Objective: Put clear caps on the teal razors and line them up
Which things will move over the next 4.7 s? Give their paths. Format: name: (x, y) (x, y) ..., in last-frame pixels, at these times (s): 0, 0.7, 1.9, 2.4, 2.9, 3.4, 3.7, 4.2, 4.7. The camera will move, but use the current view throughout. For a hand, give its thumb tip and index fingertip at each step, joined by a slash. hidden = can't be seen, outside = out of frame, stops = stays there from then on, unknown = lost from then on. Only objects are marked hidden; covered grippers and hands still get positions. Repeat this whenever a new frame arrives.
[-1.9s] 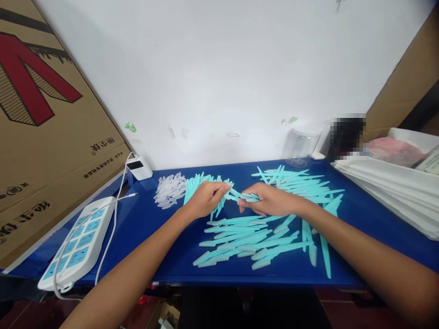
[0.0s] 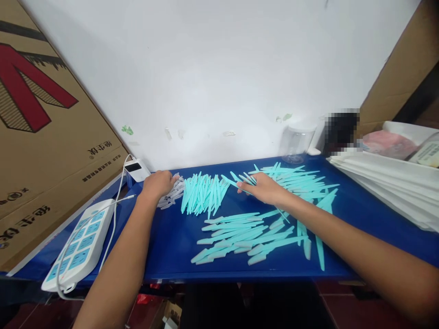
bunch of teal razors: (240, 181) (230, 182) hidden hidden hidden hidden hidden hidden hidden
bunch of teal razors: hidden hidden (237, 173) (236, 177) (236, 177) (236, 177) (235, 177) (239, 172) (223, 186)
pile of teal razors: (204, 194) (200, 196) (211, 186) (214, 182) stops
left hand: (179, 176)/(171, 183) (202, 190)/(180, 202) (198, 174)/(192, 181) (199, 181)/(198, 184) (190, 177)/(197, 173) (185, 176)/(184, 179) (196, 180)/(195, 182) (199, 177)/(199, 180) (226, 187)/(221, 192)
right hand: (237, 184)/(241, 193) (222, 190)/(235, 198) (230, 175)/(242, 181) (230, 179)/(239, 179) (232, 178)/(239, 178) (232, 178)/(240, 177) (233, 178)/(238, 179) (240, 175)/(240, 176) (227, 187)/(218, 167)

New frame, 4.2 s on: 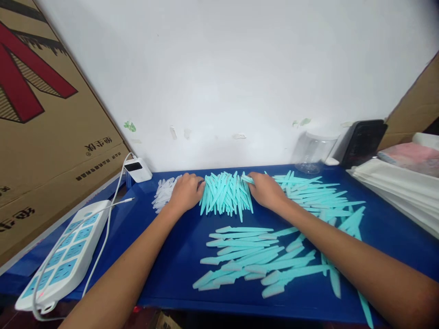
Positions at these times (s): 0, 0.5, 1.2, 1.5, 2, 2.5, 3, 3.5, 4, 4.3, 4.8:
bunch of teal razors: (248, 179) (232, 196) (223, 184) (224, 185) (247, 159) (237, 174) (239, 175) (244, 179) (241, 188) (246, 174) hidden
left hand: (204, 183)/(203, 186) (237, 199)/(229, 203) (216, 175)/(207, 190) (216, 175)/(206, 191) (190, 160)/(183, 177) (201, 167)/(194, 183) (179, 164)/(172, 179) (181, 177)/(172, 184) (206, 184)/(196, 192) (208, 185)/(197, 195) (213, 189)/(199, 201)
right hand: (249, 183)/(248, 184) (235, 197)/(226, 174) (230, 182)/(235, 194) (230, 182)/(235, 194) (252, 160)/(253, 174) (233, 178)/(239, 193) (239, 179)/(244, 190) (245, 183)/(250, 193) (241, 187)/(253, 198) (247, 178)/(247, 188) (244, 176)/(251, 189)

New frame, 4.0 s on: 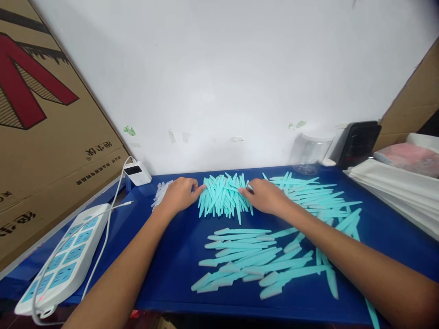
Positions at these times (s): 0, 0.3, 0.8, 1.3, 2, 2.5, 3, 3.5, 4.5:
bunch of teal razors: (240, 189) (245, 175) hidden hidden hidden hidden hidden hidden hidden
teal razor: hidden hidden hidden (240, 203) (226, 187) (226, 188) (238, 180) hidden hidden
bunch of teal razors: (240, 239) (240, 239) (240, 239) (240, 239) (240, 239) (240, 239) (240, 239) (240, 239) (230, 227)
left hand: (205, 186)/(195, 194) (207, 187)/(196, 197) (212, 190)/(198, 202) (245, 201)/(242, 214) (235, 192)/(232, 207) (231, 187)/(228, 202) (185, 166)/(181, 182) (184, 186)/(184, 185) (204, 179)/(200, 183)
right hand: (240, 188)/(252, 199) (245, 179)/(246, 189) (242, 178)/(249, 190) (245, 161)/(232, 181) (227, 186)/(230, 194) (228, 192)/(226, 193) (243, 186)/(242, 187) (250, 187)/(251, 191) (229, 234)/(242, 232)

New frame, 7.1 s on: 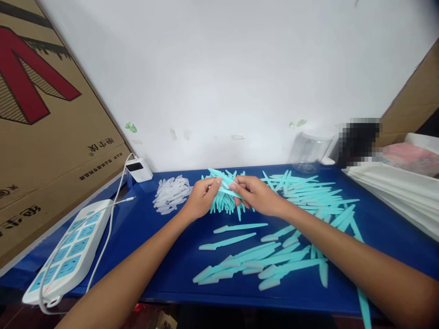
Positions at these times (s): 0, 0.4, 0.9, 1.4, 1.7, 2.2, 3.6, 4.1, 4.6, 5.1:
bunch of teal razors: (226, 183) (226, 183) (225, 181) (238, 168) (247, 170) (250, 175) hidden hidden hidden hidden
pair of teal razors: (233, 235) (233, 235) (233, 235) (233, 235) (233, 235) (233, 235) (228, 239) (223, 203) (226, 183) (228, 190)
left hand: (223, 179)/(214, 195) (226, 181)/(216, 198) (222, 174)/(210, 190) (187, 163)/(178, 177) (184, 177)/(176, 185) (198, 175)/(190, 181) (215, 183)/(202, 193) (213, 176)/(211, 195) (217, 180)/(210, 194) (223, 185)/(215, 199)
right hand: (229, 187)/(237, 197) (227, 186)/(237, 195) (229, 182)/(240, 195) (244, 170)/(249, 179) (253, 173)/(255, 181) (256, 178)/(255, 183) (237, 245)/(242, 233) (233, 212)/(240, 209) (235, 184)/(238, 187) (230, 191)/(233, 193)

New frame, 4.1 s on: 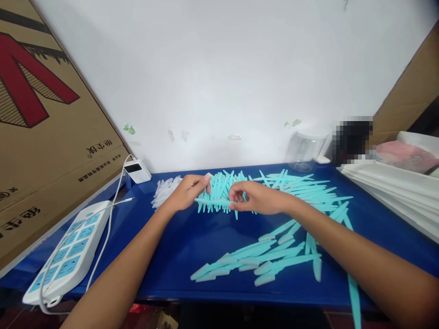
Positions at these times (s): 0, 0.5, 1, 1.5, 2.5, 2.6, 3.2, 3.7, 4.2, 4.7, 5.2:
pair of teal razors: (219, 202) (223, 182) (225, 190) (223, 184) hidden hidden hidden hidden hidden hidden hidden
bunch of teal razors: (228, 262) (228, 262) (228, 262) (228, 262) (228, 262) (228, 262) (224, 239) (221, 199) (230, 190) (224, 185) (238, 170)
teal razor with clear cap: hidden hidden hidden hidden hidden hidden (222, 244) (226, 236) stops
left hand: (210, 176)/(208, 194) (214, 180)/(207, 193) (219, 184)/(212, 198) (213, 175)/(202, 190) (186, 175)/(177, 176) (191, 174)/(183, 174) (200, 177)/(194, 177) (210, 175)/(209, 195) (219, 182)/(213, 198) (215, 176)/(205, 191) (175, 155)/(173, 173)
right hand: (229, 210)/(236, 207) (231, 184)/(235, 186) (226, 190)/(229, 193) (229, 190)/(234, 195) (242, 180)/(253, 191) (230, 207)/(239, 207) (224, 250)/(234, 237) (224, 209)/(233, 207) (225, 198)/(241, 197) (228, 188)/(242, 198) (244, 171)/(254, 185)

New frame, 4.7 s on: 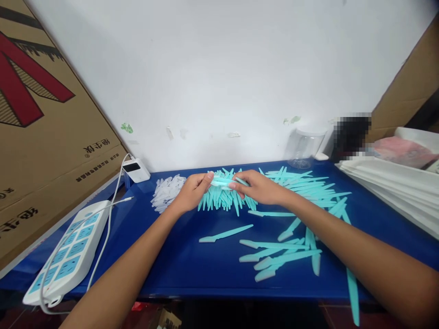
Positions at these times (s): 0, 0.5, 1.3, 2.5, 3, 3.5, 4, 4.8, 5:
bunch of teal razors: (223, 183) (237, 167) hidden hidden hidden hidden hidden hidden hidden
bunch of teal razors: hidden hidden hidden (262, 186) (251, 182) (232, 193) (236, 187) (230, 192) (226, 188)
left hand: (214, 174)/(204, 190) (173, 153)/(172, 172) (186, 174)/(177, 180) (216, 183)/(207, 192) (217, 184)/(209, 191) (233, 192)/(223, 203) (228, 186)/(218, 199) (223, 184)/(208, 196) (219, 180)/(204, 192)
right hand: (228, 186)/(241, 196) (243, 169)/(253, 183) (255, 174)/(259, 180) (261, 193)/(267, 191) (249, 186)/(257, 185) (233, 197)/(228, 181) (232, 194)/(230, 189) (228, 194)/(244, 200) (231, 190)/(247, 197)

